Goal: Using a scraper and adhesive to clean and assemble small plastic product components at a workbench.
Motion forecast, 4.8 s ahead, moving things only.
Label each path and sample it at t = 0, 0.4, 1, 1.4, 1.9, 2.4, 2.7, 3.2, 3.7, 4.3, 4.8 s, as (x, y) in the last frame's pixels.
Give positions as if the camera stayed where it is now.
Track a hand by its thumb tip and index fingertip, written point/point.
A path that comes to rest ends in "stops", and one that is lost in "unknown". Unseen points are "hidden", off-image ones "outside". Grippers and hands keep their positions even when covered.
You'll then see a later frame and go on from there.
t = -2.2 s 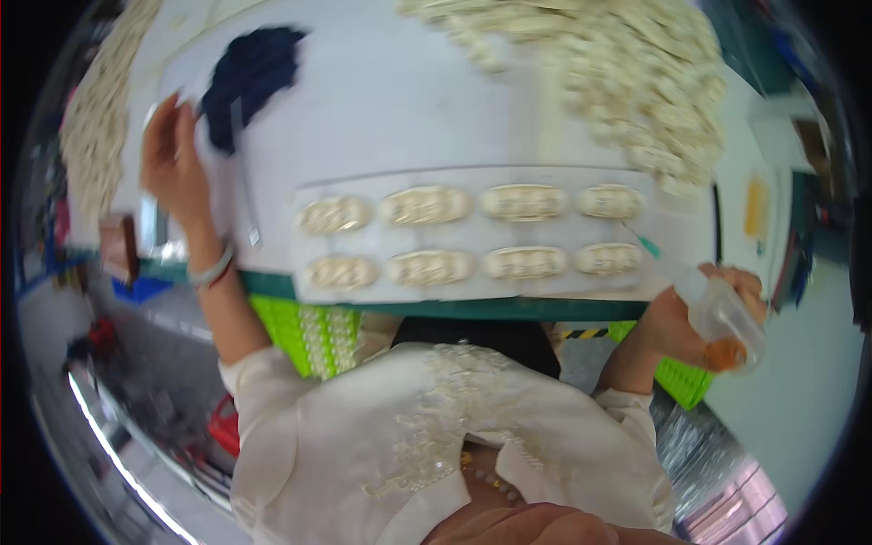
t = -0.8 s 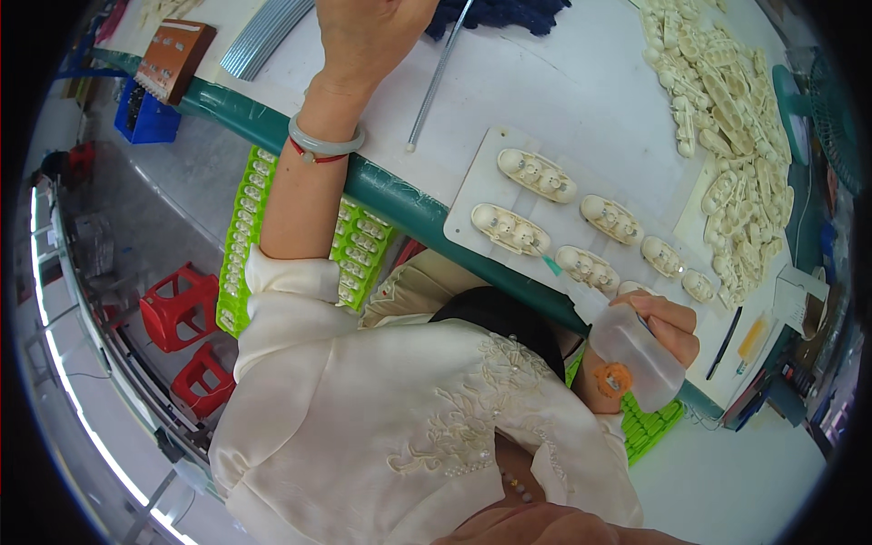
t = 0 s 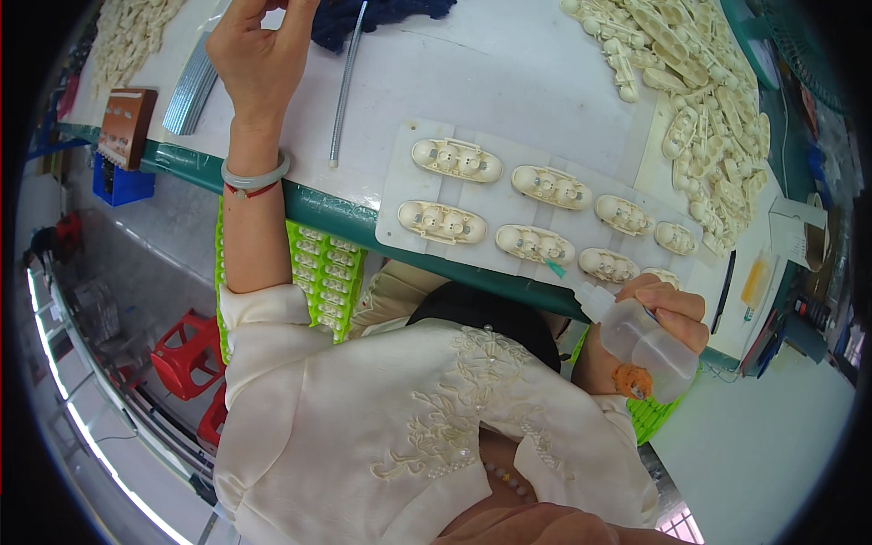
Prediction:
clear glue bottle with green needle tip: (643, 346) (670, 351) (669, 347) (683, 351) (694, 355) (704, 359) (706, 361) (709, 362) (704, 363) (769, 296) (783, 215)
left hand: outside outside outside outside outside outside outside outside outside outside (305, 85)/(288, 67)
right hand: (623, 340)/(658, 318) (660, 342)/(685, 321) (654, 316)/(681, 315) (683, 346)/(701, 325) (695, 347)/(714, 329) (714, 368)/(717, 330) (716, 365)/(719, 334) (723, 371)/(722, 335) (712, 372)/(716, 336) (784, 325)/(791, 293) (767, 205)/(789, 206)

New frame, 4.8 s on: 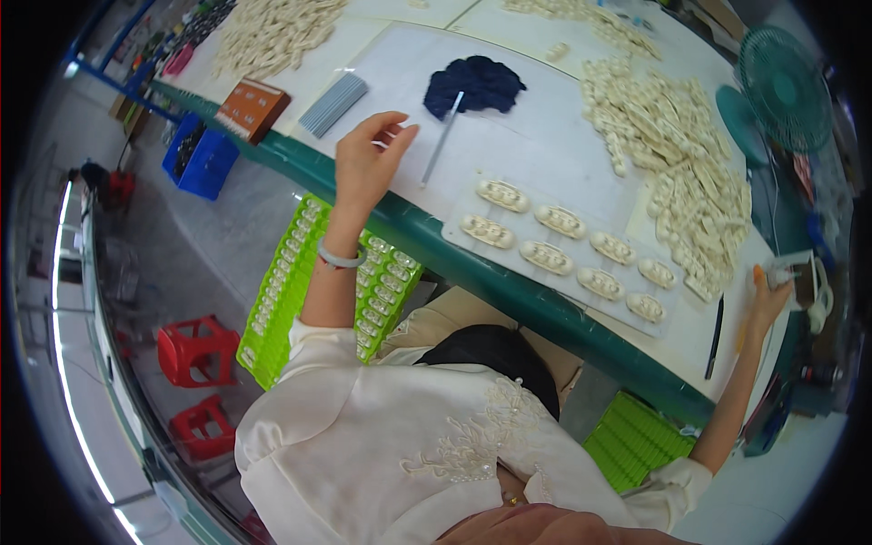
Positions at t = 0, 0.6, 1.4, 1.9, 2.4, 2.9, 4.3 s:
clear glue bottle with green needle tip: (779, 275) (761, 273) stops
long thin silver rod: (441, 139) (435, 131) (419, 163) (407, 188) (667, 140) (672, 206) (678, 238)
cream plastic pea-pod piece: hidden (640, 195) (477, 18) hidden hidden hidden hidden
left hand: (411, 132)/(402, 118) (439, 118)/(437, 134) (419, 123)/(443, 136) (421, 168)/(430, 133) (572, 85)/(628, 100) (676, 236)/(672, 231) (661, 264)/(669, 255)
right hand: (760, 266)/(783, 264) (618, 188)/(616, 151) (480, 28)/(469, 16) (484, 125)/(468, 109) (707, 192)/(686, 175) (676, 291)/(680, 265) (658, 285)/(658, 273)

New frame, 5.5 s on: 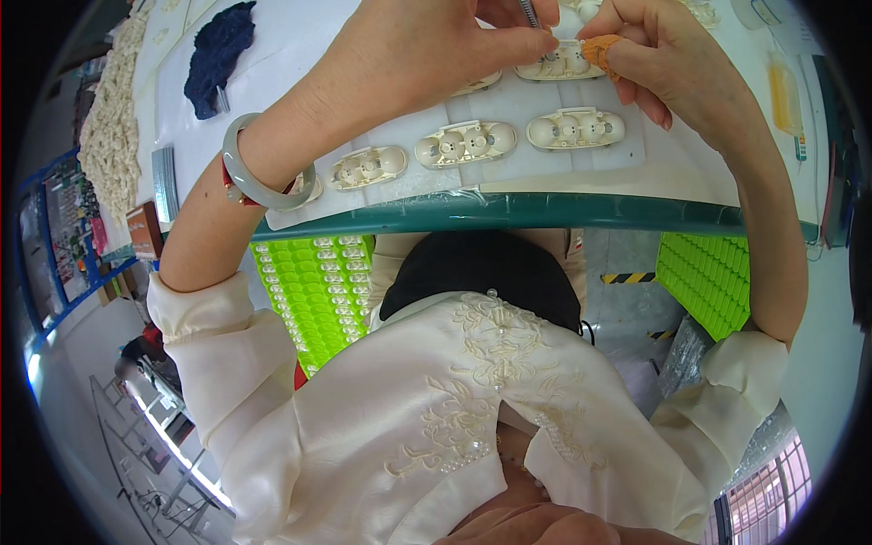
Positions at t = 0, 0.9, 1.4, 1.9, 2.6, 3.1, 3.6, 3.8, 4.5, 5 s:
long thin silver rod: (529, 14) (528, 17) (432, 19) (416, 24) (431, 21) (433, 20) (421, 22) (418, 25) (406, 37) (400, 36)
left hand: (550, 46)/(535, 25) (541, 43)/(536, 25) (471, 45)/(455, 29) (478, 46)/(464, 20) (459, 62)/(442, 48) (459, 63)/(444, 46) (437, 45)/(423, 34) (416, 24)/(402, 15) (428, 71)/(427, 58) (426, 58)/(408, 49)
right hand: (591, 50)/(601, 59) (565, 48)/(570, 66) (571, 52)/(573, 61) (569, 54)/(571, 57) (511, 41)/(521, 46) (492, 40)/(496, 48) (493, 51)/(505, 64) (486, 54)/(503, 67) (474, 52)/(494, 63) (455, 64)/(479, 69)

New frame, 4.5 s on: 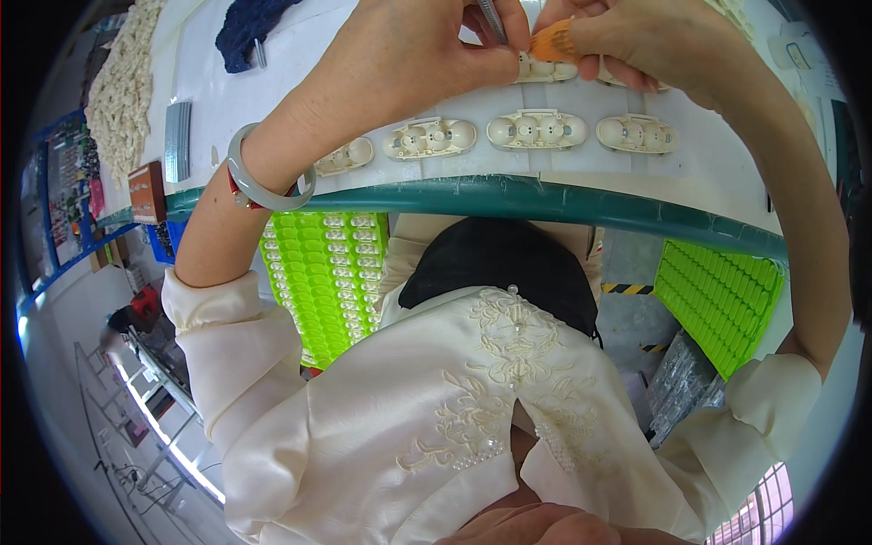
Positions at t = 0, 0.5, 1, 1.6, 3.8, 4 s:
long thin silver rod: (490, 16) (480, 15) outside outside hidden outside
left hand: (507, 55)/(508, 42) (502, 42)/(485, 30) outside (596, 45)/(595, 37) outside (497, 33)/(501, 4)
right hand: (553, 46)/(567, 60) (534, 52)/(555, 63) (538, 62)/(571, 69) (629, 192)/(632, 153) (632, 64)/(633, 73) (627, 61)/(634, 71)

